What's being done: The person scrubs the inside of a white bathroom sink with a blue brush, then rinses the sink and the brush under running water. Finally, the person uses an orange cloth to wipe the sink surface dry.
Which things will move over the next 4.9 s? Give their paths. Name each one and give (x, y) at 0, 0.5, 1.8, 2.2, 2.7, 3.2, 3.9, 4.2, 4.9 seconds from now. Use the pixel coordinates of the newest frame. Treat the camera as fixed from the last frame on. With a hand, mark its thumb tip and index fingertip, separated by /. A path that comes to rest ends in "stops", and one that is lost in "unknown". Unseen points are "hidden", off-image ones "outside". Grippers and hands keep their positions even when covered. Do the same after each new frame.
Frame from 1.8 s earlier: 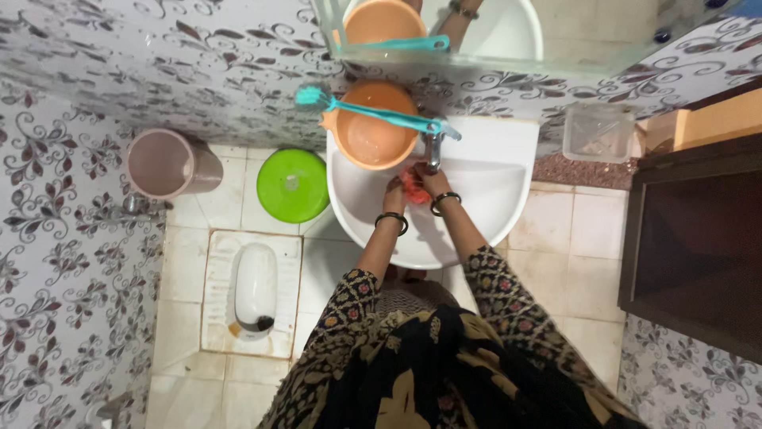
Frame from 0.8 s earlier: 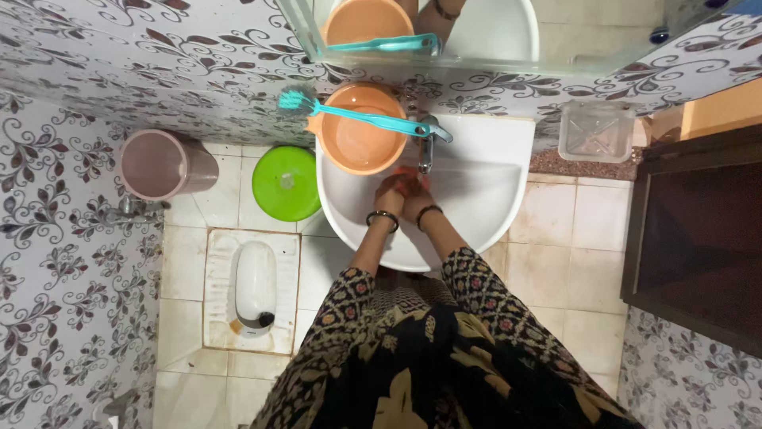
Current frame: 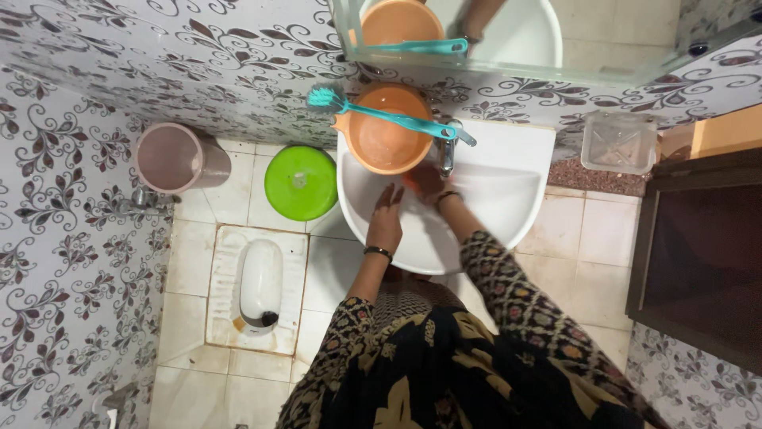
orange cloth: (412, 181) hidden (436, 236) (464, 201) (377, 195) (457, 225) (424, 231) (398, 252) (364, 180)
left hand: (393, 212)/(400, 186) (427, 202)/(430, 187) (444, 186)/(444, 167) (419, 196)/(423, 184) (399, 200)/(405, 186) (436, 221)/(443, 212) (418, 211)/(423, 204) (399, 201)/(403, 193) (372, 195)/(373, 180)
right hand: (407, 177)/(408, 172) (419, 215)/(418, 207) (423, 260)/(423, 253) (458, 218)/(460, 209) (374, 228)/(374, 226) (446, 254)/(443, 230) (407, 258)/(411, 243) (396, 253)/(394, 245) (355, 210)/(348, 196)

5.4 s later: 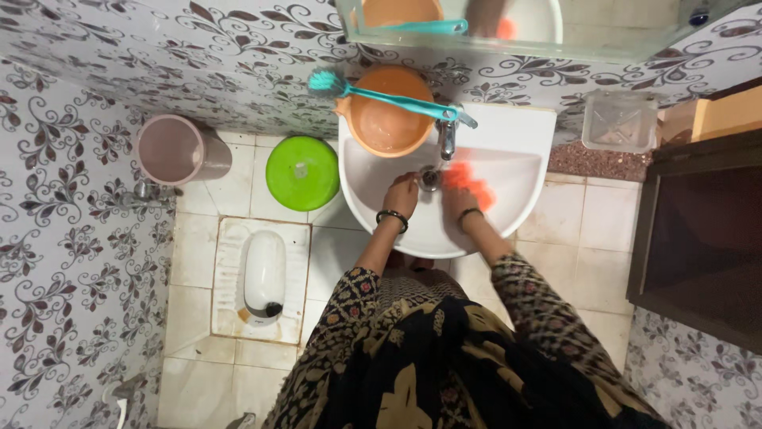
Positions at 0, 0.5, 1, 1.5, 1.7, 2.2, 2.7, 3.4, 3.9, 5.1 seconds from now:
orange cloth: (467, 185) (456, 178) (439, 213) (440, 170) (463, 167) (468, 129) (478, 130) (525, 166) (416, 249) (433, 209)
left hand: (413, 182)/(416, 175) (424, 188)/(426, 178) (436, 183)/(439, 176) (424, 158)/(430, 155) (441, 156)/(445, 154) (449, 162)/(450, 152) (457, 167)/(459, 161) (454, 178)/(457, 164) (442, 181)/(446, 167) (404, 183)/(411, 175)
right hand: (437, 214)/(440, 208) (452, 188)/(451, 175) (422, 222)/(437, 201) (456, 149)/(438, 149) (482, 149)/(461, 145) (464, 141)/(473, 125) (474, 143)/(487, 119) (520, 183)/(537, 159) (405, 248)/(404, 245) (421, 228)/(416, 220)

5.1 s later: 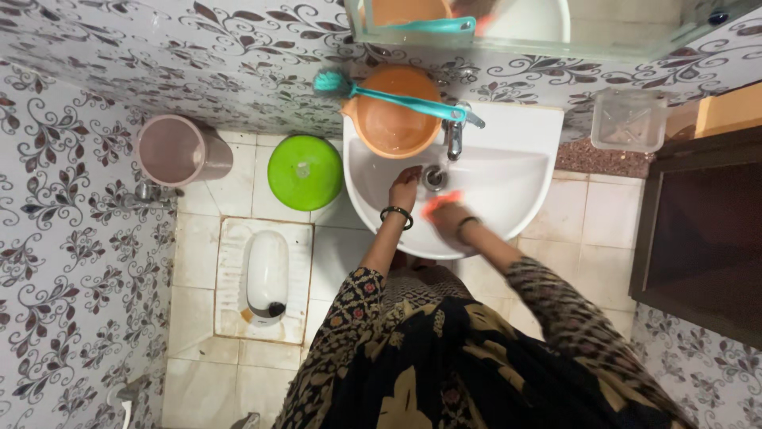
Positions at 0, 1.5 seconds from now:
orange cloth: (442, 204) (396, 232)
left hand: (413, 178)/(419, 169) (456, 180)/(463, 169)
right hand: (430, 222)/(425, 215) (407, 255)/(411, 251)

